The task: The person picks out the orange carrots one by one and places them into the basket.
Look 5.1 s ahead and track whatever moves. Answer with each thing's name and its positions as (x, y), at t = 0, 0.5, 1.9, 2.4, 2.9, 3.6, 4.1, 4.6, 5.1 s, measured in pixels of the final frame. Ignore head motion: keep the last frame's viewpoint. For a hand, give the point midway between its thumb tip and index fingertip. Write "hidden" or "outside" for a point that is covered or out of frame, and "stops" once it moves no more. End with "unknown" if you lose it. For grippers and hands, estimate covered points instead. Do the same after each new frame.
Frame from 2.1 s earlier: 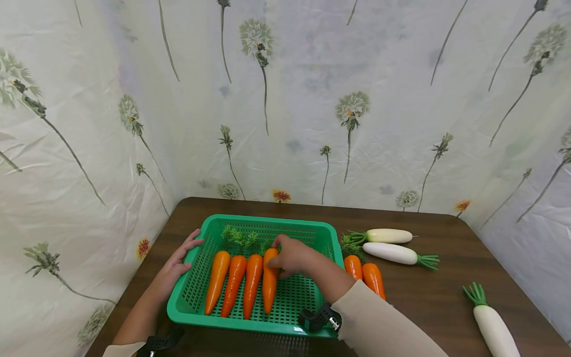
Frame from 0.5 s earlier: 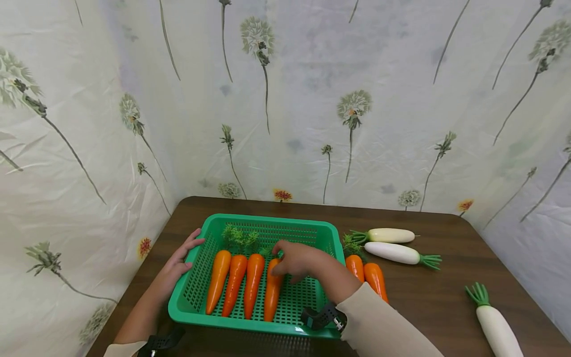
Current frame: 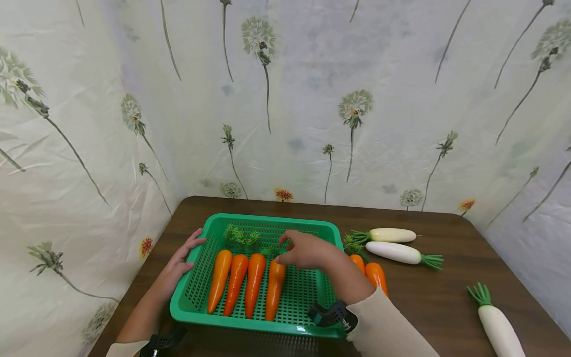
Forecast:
orange carrot: (379, 283) (379, 283) (379, 283) (379, 283) (379, 283) (379, 283) (380, 294) stops
right hand: (288, 251) (294, 250) (343, 248) (356, 253) (363, 255) (377, 260) (378, 267) stops

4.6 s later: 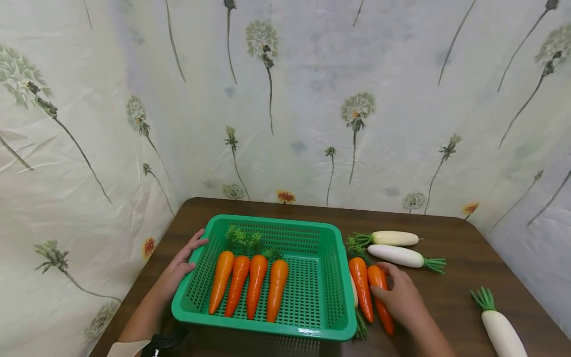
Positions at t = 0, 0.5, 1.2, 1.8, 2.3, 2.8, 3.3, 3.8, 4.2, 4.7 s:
orange carrot: (381, 297) (380, 298) (379, 293) (377, 291) (373, 287) (373, 283) (372, 280) (373, 278) (375, 276) (370, 271)
right hand: (381, 271) (381, 271) (384, 266) (385, 264) (382, 260) (384, 255) (384, 253) (386, 253) (391, 250) (385, 245)

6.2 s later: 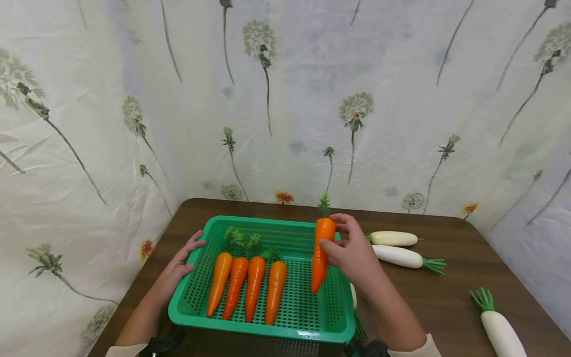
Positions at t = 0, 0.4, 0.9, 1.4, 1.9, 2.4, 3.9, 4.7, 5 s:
orange carrot: (321, 253) (312, 251) (303, 256) (296, 263) (294, 275) (294, 279) (293, 288) (294, 292) (295, 292)
right hand: (334, 226) (323, 225) (312, 230) (303, 237) (302, 249) (301, 252) (301, 260) (300, 253) (302, 248)

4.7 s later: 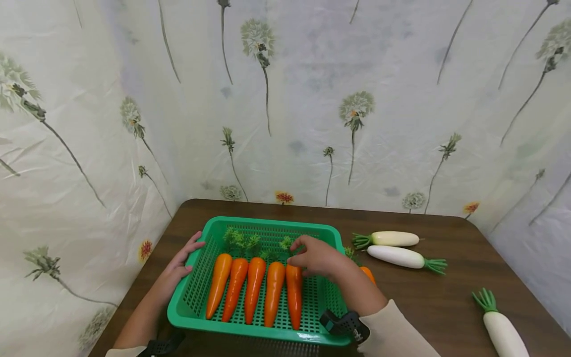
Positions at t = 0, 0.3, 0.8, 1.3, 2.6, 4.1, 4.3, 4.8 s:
orange carrot: (368, 276) (368, 276) (368, 276) (368, 276) (368, 276) (370, 298) stops
right hand: (300, 254) (302, 249) (315, 236) (338, 239) (364, 260) (369, 270) stops

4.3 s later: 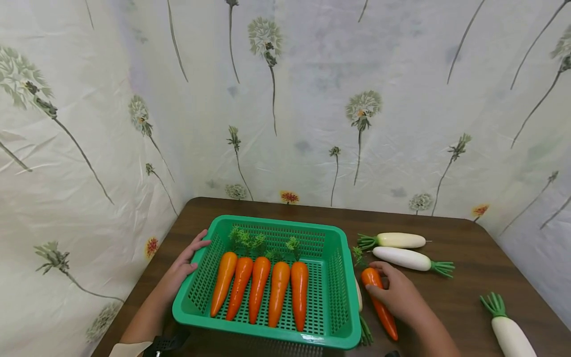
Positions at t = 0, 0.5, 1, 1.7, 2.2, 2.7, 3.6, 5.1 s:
orange carrot: (379, 301) (378, 301) (378, 302) (378, 303) (376, 300) (378, 294) (368, 277) (325, 266)
right hand: (375, 271) (375, 271) (375, 271) (374, 271) (374, 267) (379, 260) (376, 243) (341, 231)

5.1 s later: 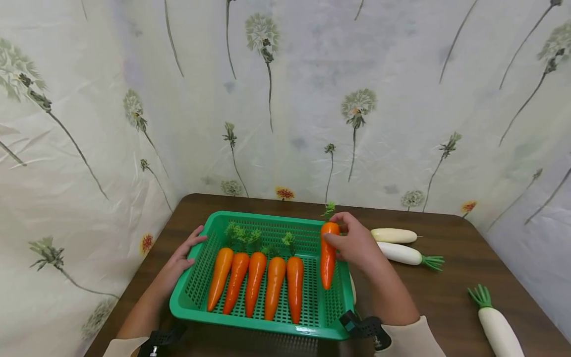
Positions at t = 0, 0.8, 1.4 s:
right hand: (336, 227) (327, 234) (327, 234)

